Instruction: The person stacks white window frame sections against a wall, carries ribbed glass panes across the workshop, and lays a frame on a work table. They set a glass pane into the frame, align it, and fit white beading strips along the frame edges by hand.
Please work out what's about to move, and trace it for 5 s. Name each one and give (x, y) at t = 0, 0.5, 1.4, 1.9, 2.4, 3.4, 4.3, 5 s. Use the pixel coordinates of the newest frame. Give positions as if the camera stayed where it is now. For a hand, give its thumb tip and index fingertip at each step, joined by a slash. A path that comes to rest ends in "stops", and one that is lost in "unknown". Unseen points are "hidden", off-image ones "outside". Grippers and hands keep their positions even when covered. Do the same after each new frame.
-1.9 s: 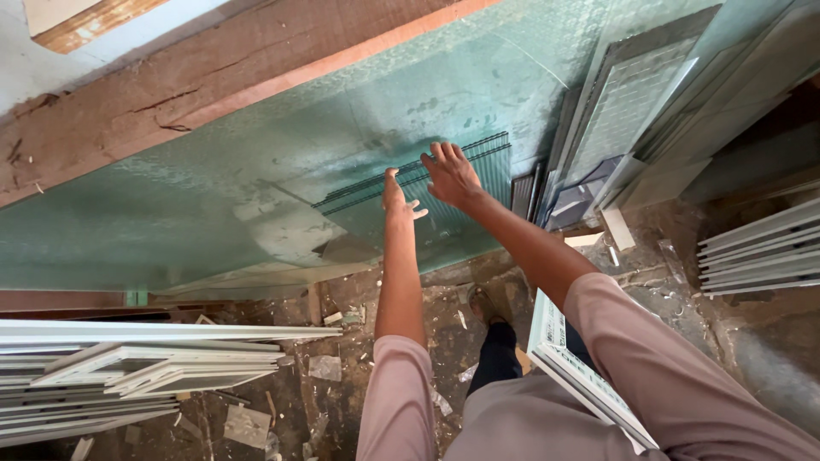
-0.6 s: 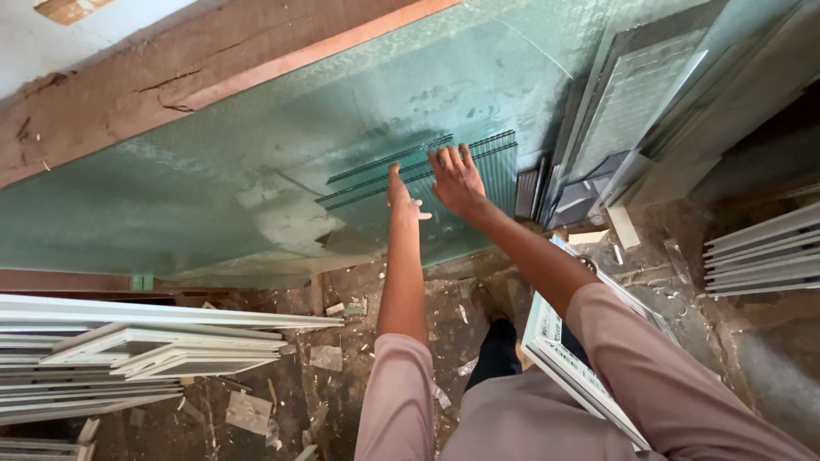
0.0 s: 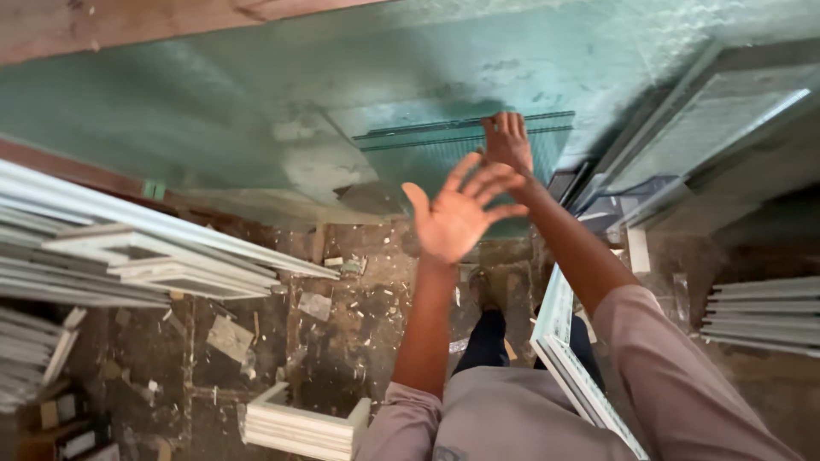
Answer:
white window frame: (570, 346) (570, 346) (649, 387) (678, 348) (608, 324) (400, 374) (126, 338) (36, 297)
left hand: (402, 184)/(475, 156) (457, 202)/(543, 179) (552, 311)/(548, 318) (613, 301)/(609, 301) (510, 407)/(508, 400) outside outside outside
right hand: (466, 141)/(472, 101) (470, 142)/(473, 104) (635, 415)/(630, 382) (701, 393)/(702, 348) (646, 360)/(640, 331) (349, 414)/(352, 387) (3, 379)/outside outside

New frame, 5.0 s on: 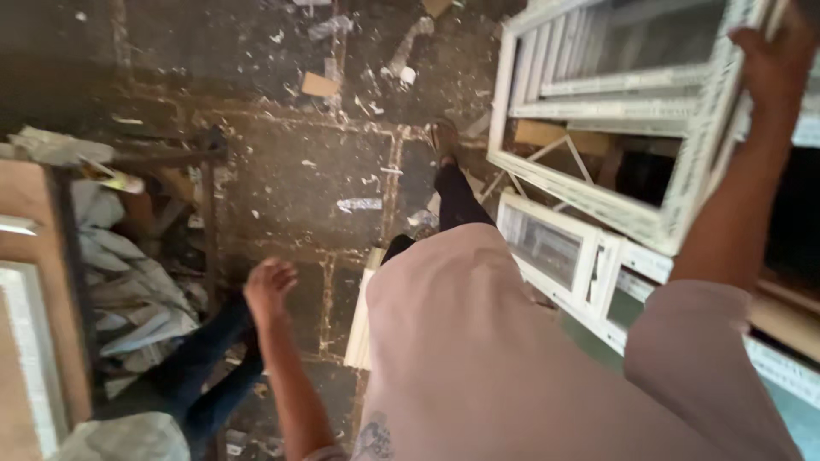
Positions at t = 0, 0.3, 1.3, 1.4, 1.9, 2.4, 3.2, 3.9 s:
white window frame: (628, 115) (557, 44) stops
white window frame: (23, 359) (23, 359) (5, 396) (26, 387) (50, 343) (31, 336) outside (22, 142)
left hand: (271, 256)/(276, 249) (295, 211)/(308, 207) outside outside outside outside outside outside
right hand: (726, 30)/(743, 9) outside outside outside outside outside outside outside

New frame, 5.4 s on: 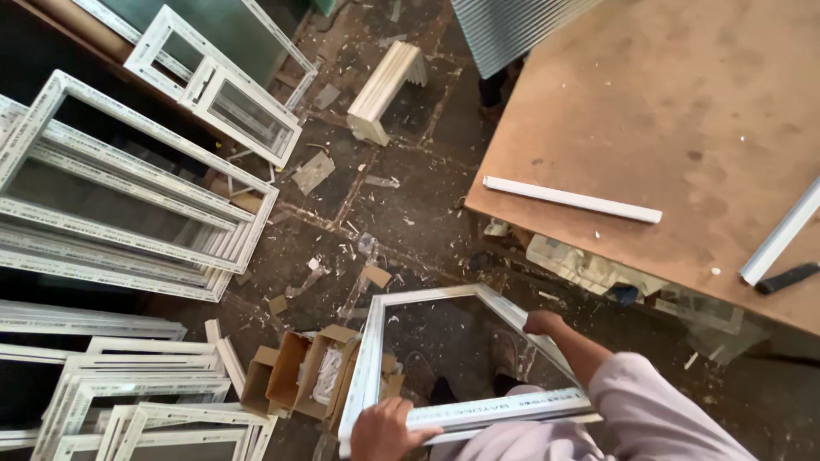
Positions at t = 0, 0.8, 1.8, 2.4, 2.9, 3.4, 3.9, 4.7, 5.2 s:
white window frame: (461, 359) (421, 326) (398, 269) (377, 236) (324, 211) (289, 189) (259, 161) (226, 175) (221, 178)
left hand: (437, 435)/(404, 420) (448, 376)/(428, 349) (409, 274)/(390, 251) (364, 191)/(355, 205) (307, 158)/(305, 171) (269, 133)/(263, 146) (245, 116)/(240, 127) (201, 130)/(205, 136) (201, 133)/(200, 147)
right hand: (515, 335)/(525, 330) (443, 309)/(445, 297) (409, 254)/(408, 243) (390, 222)/(394, 221) (338, 186)/(345, 181) (277, 157)/(287, 160) (245, 143)/(253, 147) (201, 157)/(206, 176) (194, 158)/(199, 178)

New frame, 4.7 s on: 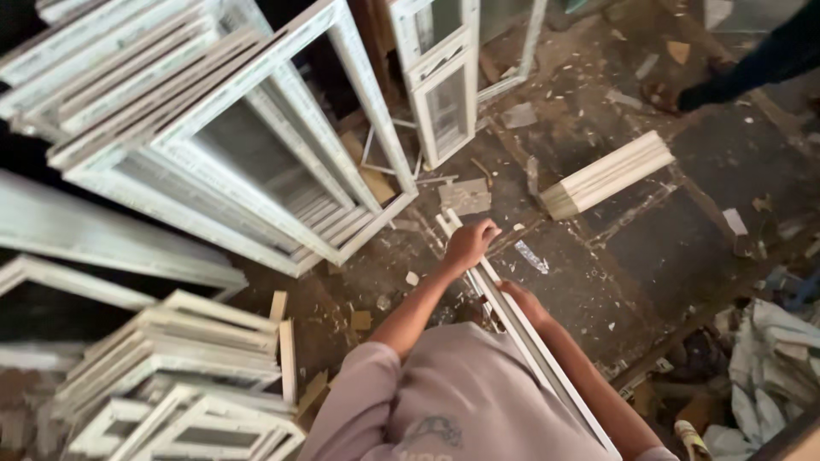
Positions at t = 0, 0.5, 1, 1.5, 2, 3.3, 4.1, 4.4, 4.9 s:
white window frame: (519, 327) (511, 325) (515, 320) (520, 331) (521, 331) (517, 340) (503, 392) (495, 400) (494, 382)
left hand: (502, 229)/(493, 229) (497, 231)/(479, 238) (500, 229)/(486, 234) (505, 231)/(494, 233) (506, 237)/(506, 231) (469, 251)/(446, 231) (395, 375)/(391, 358) (385, 377)/(388, 365) (395, 344)/(399, 337)
right hand: (496, 279)/(479, 292) (491, 279)/(478, 300) (498, 280)/(485, 297) (505, 285)/(491, 303) (508, 289)/(493, 305) (513, 361)/(500, 340) outside/(451, 456) outside outside

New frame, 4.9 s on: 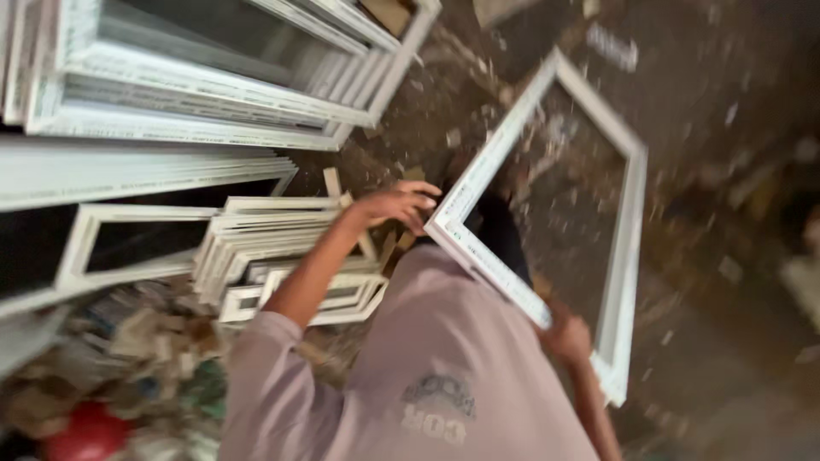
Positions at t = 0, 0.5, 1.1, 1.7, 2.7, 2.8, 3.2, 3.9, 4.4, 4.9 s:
white window frame: (243, 45) outside outside outside outside outside outside outside (397, 31) (432, 73)
white window frame: (551, 218) (606, 197) (708, 151) (702, 156) (725, 166) (725, 157) (744, 139) (662, 131) (591, 47) outside
pair of white window frames: (205, 77) (205, 77) (205, 77) (205, 77) (205, 77) (205, 77) (205, 77) (205, 77) (205, 77) (195, 31)
left hand: (424, 204)/(431, 194) outside outside (161, 0)/outside (196, 27)/outside (231, 48)/outside outside (249, 20)/outside (377, 75)/(360, 29) (110, 2)/outside
right hand: (528, 319)/(546, 297) (636, 272)/(667, 259) (781, 196)/(789, 180) outside (810, 185)/outside outside outside (770, 136)/(786, 166) outside/(685, 51) outside/(499, 16)

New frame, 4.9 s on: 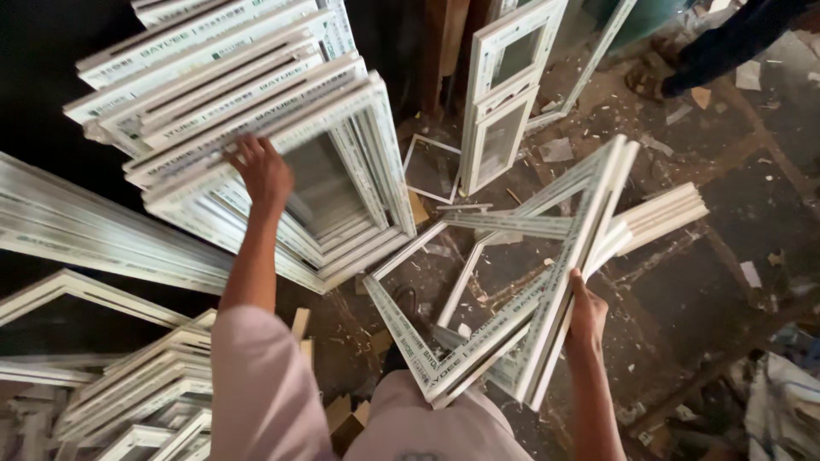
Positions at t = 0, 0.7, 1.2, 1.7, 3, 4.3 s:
white window frame: (487, 295) (487, 295) (485, 287) (468, 259) (618, 274) (725, 394)
white window frame: (538, 262) (579, 293) (573, 291) (556, 231) (650, 307) (776, 432)
pair of white window frames: (295, 186) (333, 259) (283, 174) (320, 241) (386, 336) (403, 377)
left hand: (281, 159)/(255, 130) (339, 259)/(315, 237) (298, 151)/(266, 100) (340, 247)/(325, 188) (361, 356)/(301, 356) (369, 306)/(333, 284)
right hand: (576, 273)/(560, 285) (626, 312)/(610, 316) (616, 316)/(580, 289) (564, 254)/(532, 231) (747, 296)/(698, 260) outside/(790, 400)

